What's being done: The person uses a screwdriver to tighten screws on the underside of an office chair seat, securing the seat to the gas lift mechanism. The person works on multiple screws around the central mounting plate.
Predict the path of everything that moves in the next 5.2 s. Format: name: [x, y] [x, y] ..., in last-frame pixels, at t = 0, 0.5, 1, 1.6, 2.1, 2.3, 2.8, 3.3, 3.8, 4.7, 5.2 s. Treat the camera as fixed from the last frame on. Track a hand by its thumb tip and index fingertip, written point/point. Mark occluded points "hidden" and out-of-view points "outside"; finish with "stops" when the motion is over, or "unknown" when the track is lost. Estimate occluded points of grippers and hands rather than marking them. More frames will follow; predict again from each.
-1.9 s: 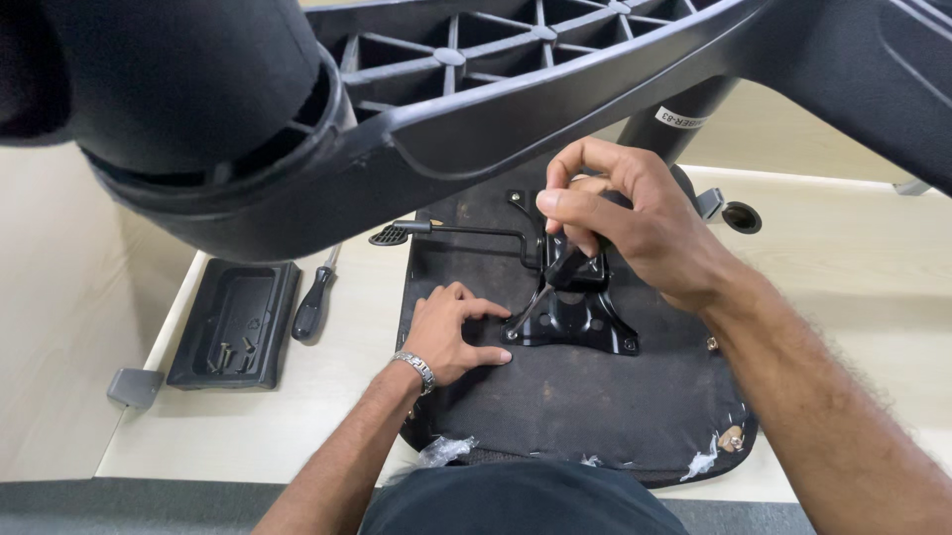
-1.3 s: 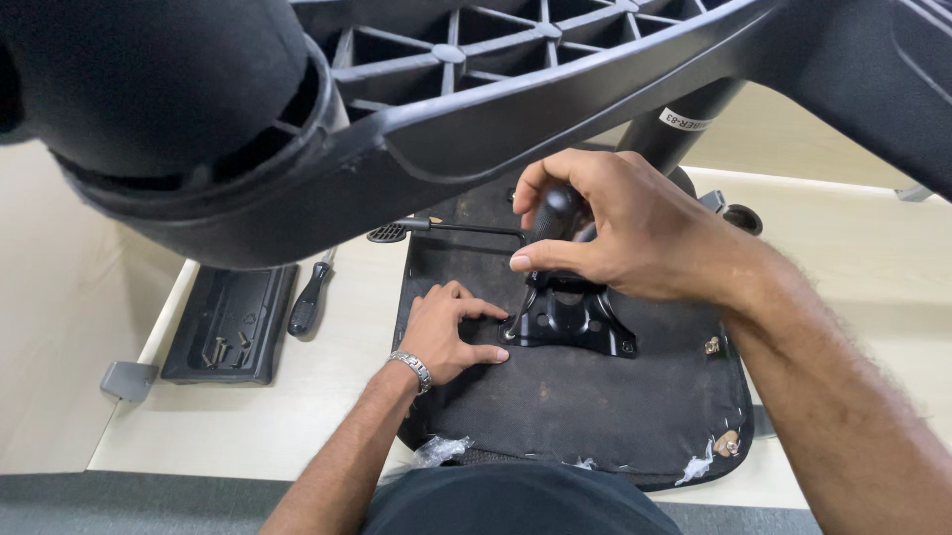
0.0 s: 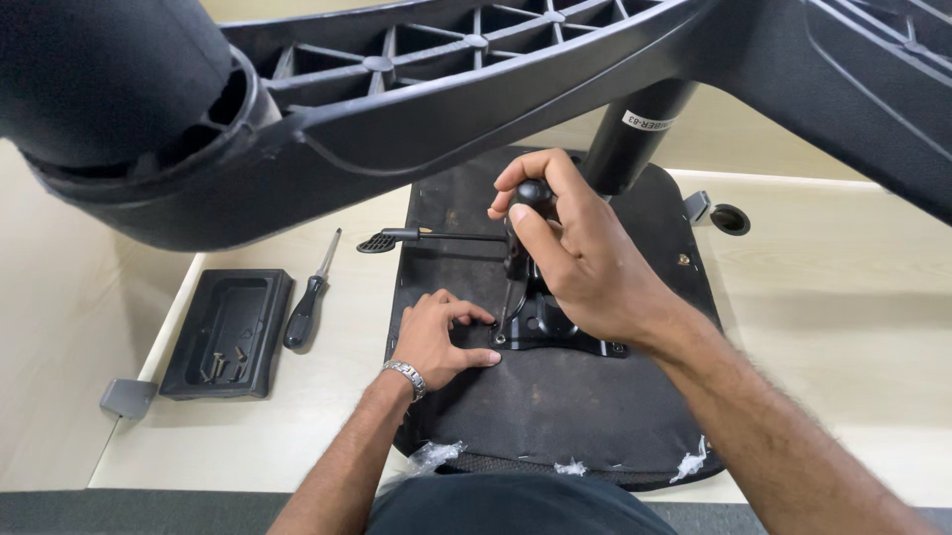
black-handled screwdriver: [519, 250] [512, 253] [505, 246] [489, 245] [510, 250] [504, 249] [505, 246] [514, 235] [522, 235] [506, 244] [493, 247]
left hand: [499, 364]/[487, 327] [499, 365]/[488, 329] [498, 361]/[486, 327] [509, 331]/[504, 305] [519, 322]/[501, 315] [521, 320]/[499, 319] [521, 321]/[493, 327] [506, 212]/[517, 189] [535, 202]/[540, 186] [529, 204]/[541, 203] [558, 201]/[530, 216]
right hand: [517, 212]/[508, 198] [465, 205]/[502, 201] [476, 220]/[495, 204] [497, 194]/[477, 188] [475, 240]/[487, 211] [488, 224]/[502, 192] [496, 225]/[507, 183] [521, 214]/[525, 182] [515, 280]/[518, 249] [521, 358]/[546, 298] [526, 350]/[542, 300]

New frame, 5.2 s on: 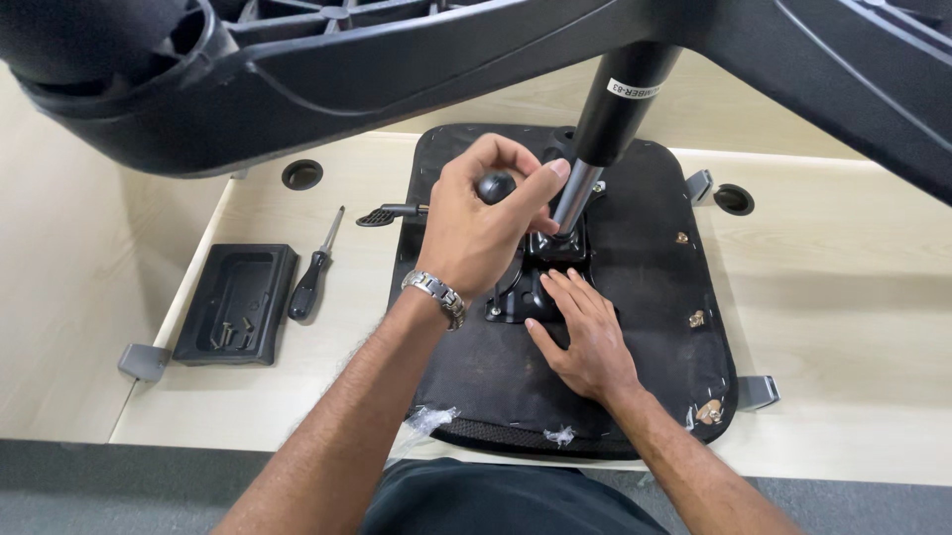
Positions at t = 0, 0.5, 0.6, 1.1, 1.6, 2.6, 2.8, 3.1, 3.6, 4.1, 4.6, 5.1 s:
black-handled screwdriver: [495, 215] [528, 237] [529, 239] [489, 223] [491, 226] [490, 215] [508, 220] [514, 226] [502, 215] [515, 221] [501, 208] [504, 216]
left hand: [558, 168]/[532, 185] [562, 193]/[558, 199] [569, 200]/[539, 205] [539, 152]/[533, 206] [545, 179]/[494, 204] [539, 171]/[512, 182] [518, 163]/[556, 174] [558, 170]/[529, 181] [524, 152]/[551, 162] [569, 177]/[518, 180] [517, 143]/[554, 150] [575, 172]/[520, 180]

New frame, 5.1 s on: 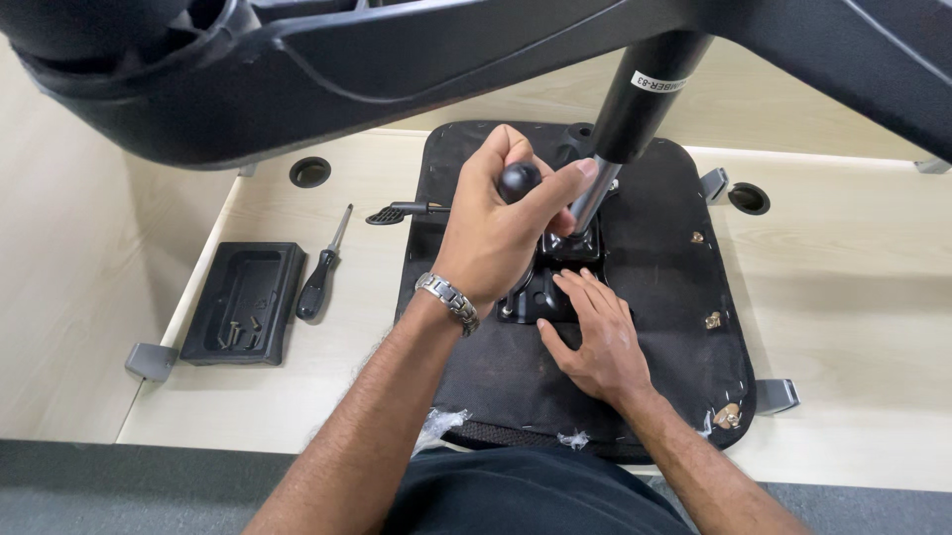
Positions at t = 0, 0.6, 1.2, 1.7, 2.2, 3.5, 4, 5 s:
black-handled screwdriver: [515, 215] [524, 218] [522, 200] [536, 216] [558, 232] [530, 214] [521, 222] [563, 264]
left hand: [590, 170]/[532, 178] [562, 158]/[546, 170] [534, 150]/[556, 145] [590, 191]/[539, 183] [552, 212]/[541, 199] unknown
right hand: [543, 325]/[558, 276] [580, 307]/[603, 282] [637, 304]/[644, 297] [639, 320]/[667, 284] [542, 243]/[552, 171] [534, 219]/[522, 161] [528, 223]/[513, 167] [508, 236]/[528, 209]

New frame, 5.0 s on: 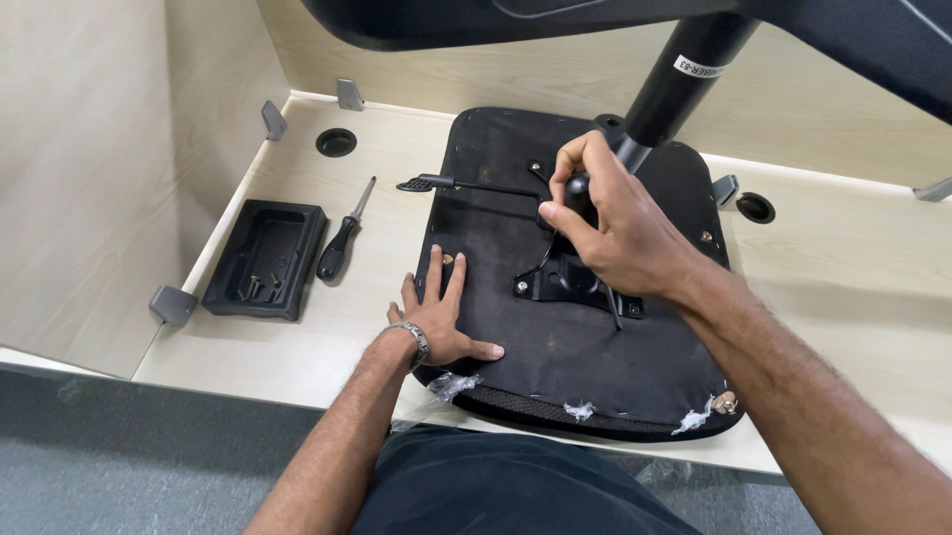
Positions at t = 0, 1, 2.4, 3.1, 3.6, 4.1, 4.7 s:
black-handled screwdriver: [592, 238] [578, 196] [532, 180] [565, 179] [561, 184] [542, 188] [543, 196]
right hand: [543, 208]/[566, 184] [559, 203]/[597, 137] [522, 191]/[534, 134] [561, 137]/[561, 113] [533, 145]/[570, 145] [549, 203]/[537, 161] [539, 207]/[538, 177]

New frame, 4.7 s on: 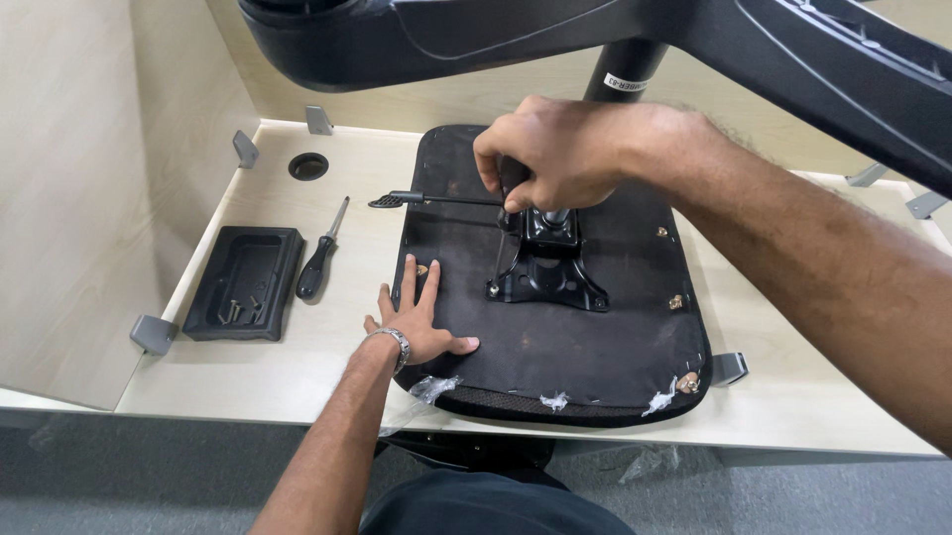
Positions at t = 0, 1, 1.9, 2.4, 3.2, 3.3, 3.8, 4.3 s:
black-handled screwdriver: [509, 202] [490, 216] [528, 202] [516, 203] [532, 207] [531, 207] [525, 213] [524, 217]
left hand: [475, 351]/[434, 264] [477, 350]/[434, 263] [493, 323]/[479, 278] [496, 325]/[486, 281] [494, 323]/[493, 290] stops
right hand: [505, 212]/[503, 185] [493, 237]/[480, 202] [533, 207]/[538, 179] [513, 207]/[513, 181] [527, 217]/[534, 188] [527, 221]/[533, 191] [520, 228]/[527, 196] [521, 235]/[525, 200]

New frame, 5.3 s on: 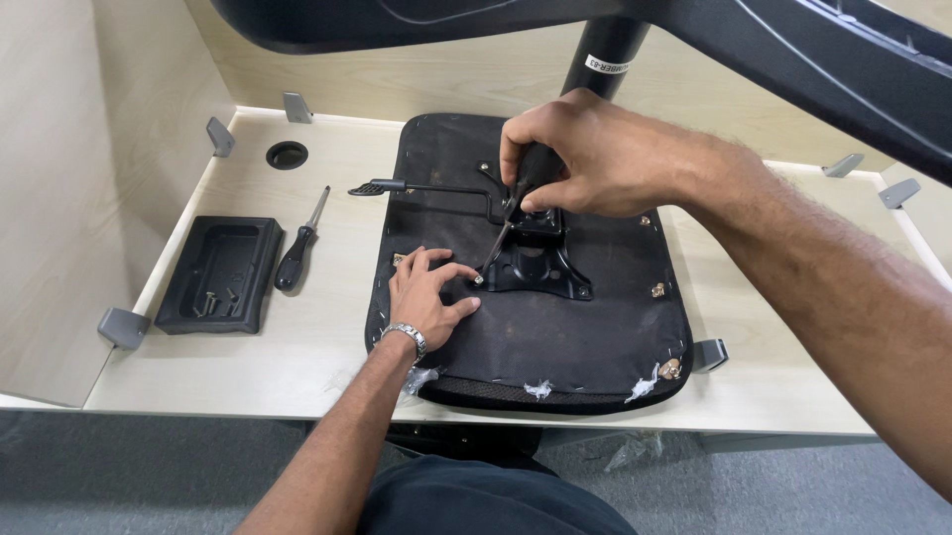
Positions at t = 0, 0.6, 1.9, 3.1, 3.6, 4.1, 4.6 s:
black-handled screwdriver: [519, 196] [510, 201] [490, 189] [483, 188] [488, 189] [489, 178] [490, 220]
right hand: [527, 210]/[519, 178] [516, 216]/[514, 182] [452, 170]/[498, 141] [494, 184]/[460, 167] [456, 144]/[476, 131] [500, 183]/[480, 161] [457, 210]/[472, 171]

